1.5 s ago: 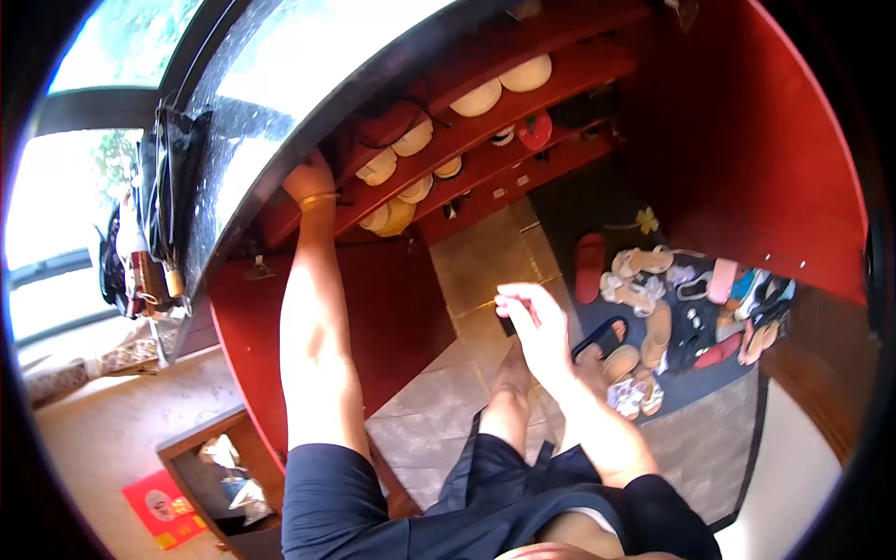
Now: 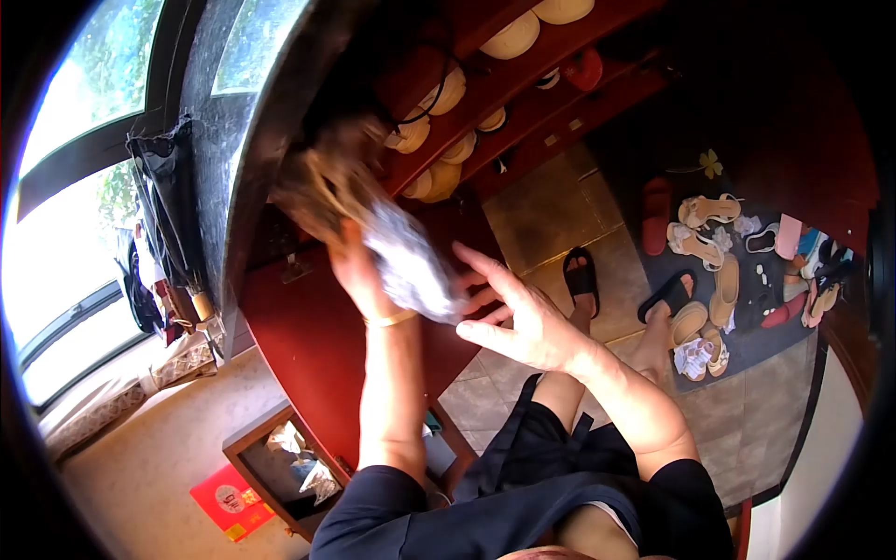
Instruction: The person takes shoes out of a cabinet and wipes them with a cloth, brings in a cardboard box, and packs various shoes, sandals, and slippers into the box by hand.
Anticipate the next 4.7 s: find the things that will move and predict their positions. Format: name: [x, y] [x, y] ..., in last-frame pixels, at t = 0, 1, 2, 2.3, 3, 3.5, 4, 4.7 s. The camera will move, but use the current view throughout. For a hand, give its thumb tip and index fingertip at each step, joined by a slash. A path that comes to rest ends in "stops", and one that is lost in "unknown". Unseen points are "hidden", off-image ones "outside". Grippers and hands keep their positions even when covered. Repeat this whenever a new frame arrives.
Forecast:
pair of white loafers: [375, 224] hidden [410, 328] [382, 325] [253, 262] [268, 226] [288, 185] [288, 185]
left hand: [356, 219]/[347, 194] [303, 202]/[287, 203] [493, 412]/[483, 409] [458, 395]/[445, 397] [292, 214]/[274, 209] [300, 163]/[286, 166] [422, 95]/[347, 49] [635, 46]/outside
right hand: [467, 333]/[465, 247] [390, 297]/[388, 265] [495, 322]/[465, 328] [471, 305]/[443, 316] [312, 209]/[332, 173] [526, 312]/[533, 289] [656, 328]/[655, 318] [718, 391]/[725, 385]

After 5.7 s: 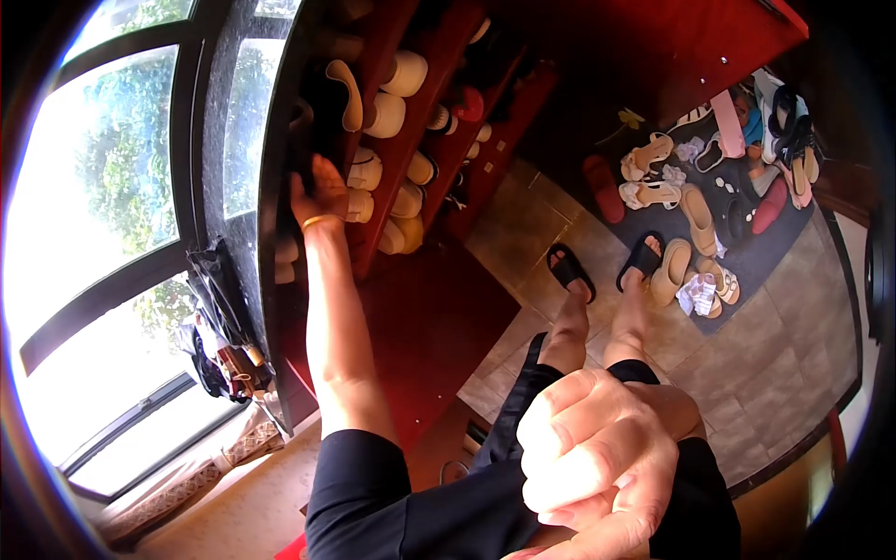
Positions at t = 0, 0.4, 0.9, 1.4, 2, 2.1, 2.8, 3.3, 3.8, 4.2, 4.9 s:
black boot with tan lining: [298, 140] [292, 162] [304, 122] stops
pair of woven slides with blue floral bows: outside outside outside outside outside outside outside outside [569, 117] [681, 197] [747, 268]
left hand: [284, 177]/[306, 158] [282, 201]/[292, 186] [327, 149]/[359, 149] [391, 133]/[397, 133] outside outside [395, 17]/[406, 16] [380, 12]/[369, 5] outside [642, 148]/[626, 110] [723, 254]/[728, 244]
right hand: [528, 491]/[532, 549] [582, 311]/[584, 278] [609, 287]/[607, 267] [653, 270]/[651, 256] [579, 233]/[579, 221] [567, 231]/[567, 220] [442, 23]/[478, 20] [431, 23]/outside [591, 212]/[608, 183] [679, 287]/[704, 269] [729, 353]/[750, 334]

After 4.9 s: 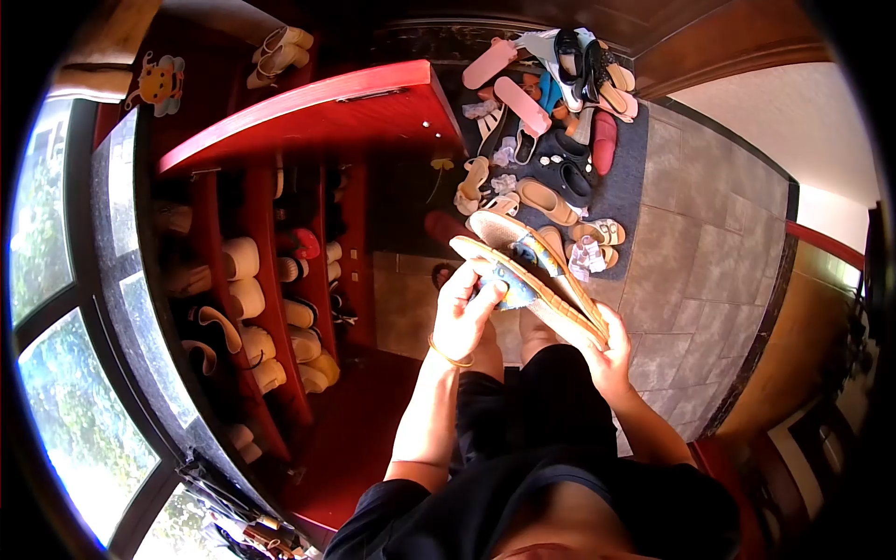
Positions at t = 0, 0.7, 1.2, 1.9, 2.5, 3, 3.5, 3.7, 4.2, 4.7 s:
pair of woven slides with blue floral bows: [529, 281] [498, 282] [440, 297] [415, 300] [387, 275] [368, 269] [372, 306] [336, 274] [291, 242] [289, 245]
left hand: [501, 287]/[501, 277] [419, 302]/[428, 264] [386, 304]/[394, 273] [384, 324]/[356, 265] [414, 306]/[414, 289] [399, 310]/[409, 297] [397, 326]/[404, 316] [360, 294]/[361, 286] [286, 237]/[288, 233] [296, 237]/[298, 235]
right hand: [579, 333]/[593, 304] [552, 340]/[542, 315] [493, 348]/[488, 320] [483, 323]/[468, 308] [426, 312]/[430, 274] [414, 307]/[422, 293] [424, 330]/[427, 300] [452, 324]/[453, 302] [486, 323]/[486, 310] [467, 324]/[467, 315]

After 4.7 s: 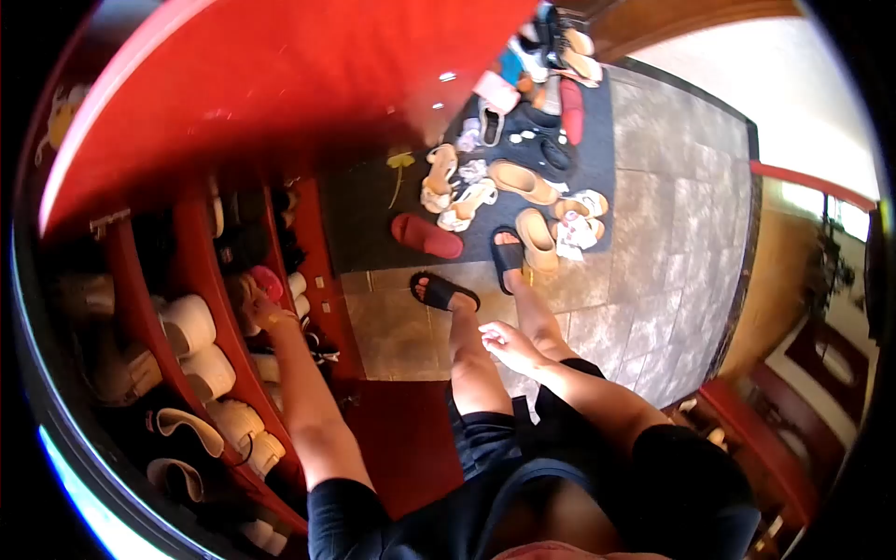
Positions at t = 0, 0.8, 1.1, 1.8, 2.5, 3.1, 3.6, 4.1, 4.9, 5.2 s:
white and lilac cloth: [574, 235] [574, 235] [574, 235] [574, 235] [569, 236] [567, 316] [569, 335] [574, 338] [581, 365] [579, 365]
pair of white buckle sandals: [585, 214] [585, 214] [585, 214] [585, 214] [585, 214] [585, 214] [585, 214] [596, 225] [557, 264] [576, 258]
left hand: [251, 280]/[254, 277] [377, 386]/[388, 399] [486, 415]/[493, 419] [570, 388]/[571, 392] [609, 341]/[605, 338] [587, 314]/[580, 310] [579, 324]/[576, 323] [582, 329]/[583, 327] [560, 358]/[566, 352] [566, 360]/[559, 352]
right hand: [483, 342]/[480, 330] [649, 425]/[656, 430] [793, 484]/[791, 469] [703, 335]/[705, 332] [578, 239]/[588, 229] [597, 325]/[591, 326] [587, 226]/[578, 219] [586, 225]/[583, 221] [565, 261]/[565, 268] [568, 268]/[564, 271]

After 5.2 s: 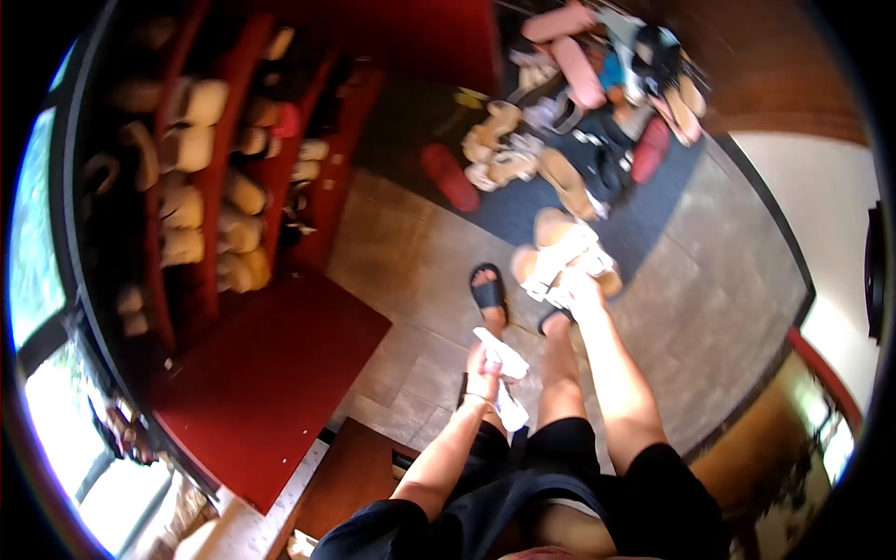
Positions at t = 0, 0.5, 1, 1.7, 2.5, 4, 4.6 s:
white and lilac cloth: [504, 372] [455, 405] [482, 441] [487, 478] [369, 448] [334, 278] [328, 229]
pair of white buckle sandals: [566, 259] [541, 275] [478, 356] [490, 491] [389, 403] [363, 187] [363, 187]
left hand: [494, 359]/[493, 345] [458, 362]/[465, 373] [441, 422]/[440, 416] [446, 488]/[438, 463] [325, 426]/[324, 408] [303, 265]/[303, 253] [298, 229]/[310, 221]
right hand: [551, 263]/[546, 265] [542, 305]/[544, 285] [500, 361]/[501, 351] [525, 448]/[524, 439] [436, 330]/[441, 323] [322, 187]/[331, 180] [297, 203]/[301, 202]

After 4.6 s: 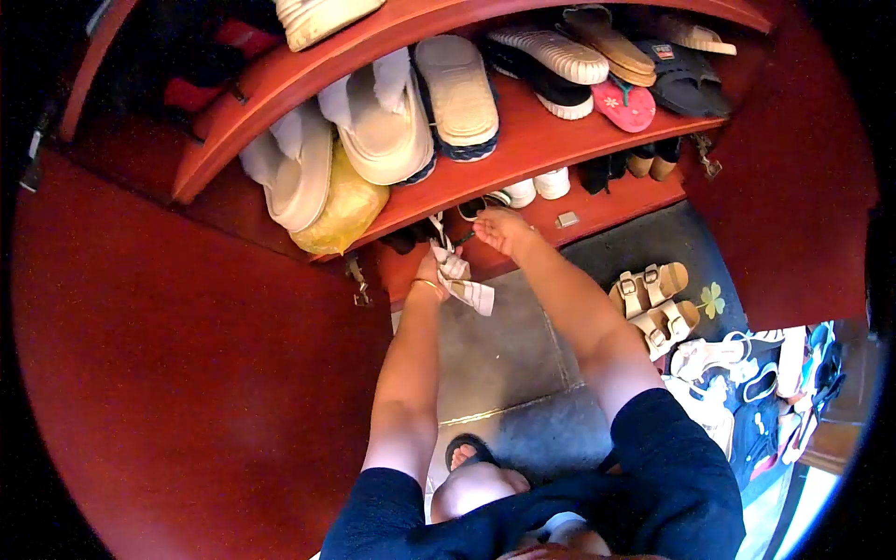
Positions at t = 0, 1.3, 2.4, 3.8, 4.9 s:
white and lilac cloth: [461, 279] [468, 397] [500, 415] [477, 141] [507, 399]
black and white strappy heeled sandal: [440, 232] [454, 308] [478, 304] [458, 64] hidden
black and white strappy heeled sandal: [473, 210] [497, 224] [553, 287] [522, 57] hidden
left hand: [432, 236]/[458, 246] [447, 350]/[466, 348] [486, 356]/[503, 348] [469, 66]/[443, 63] [519, 355]/[523, 357]
right hand: [475, 208]/[475, 212] [497, 213]/[489, 225] [587, 336]/[563, 339] [503, 60]/[503, 87] [693, 323]/[691, 305]

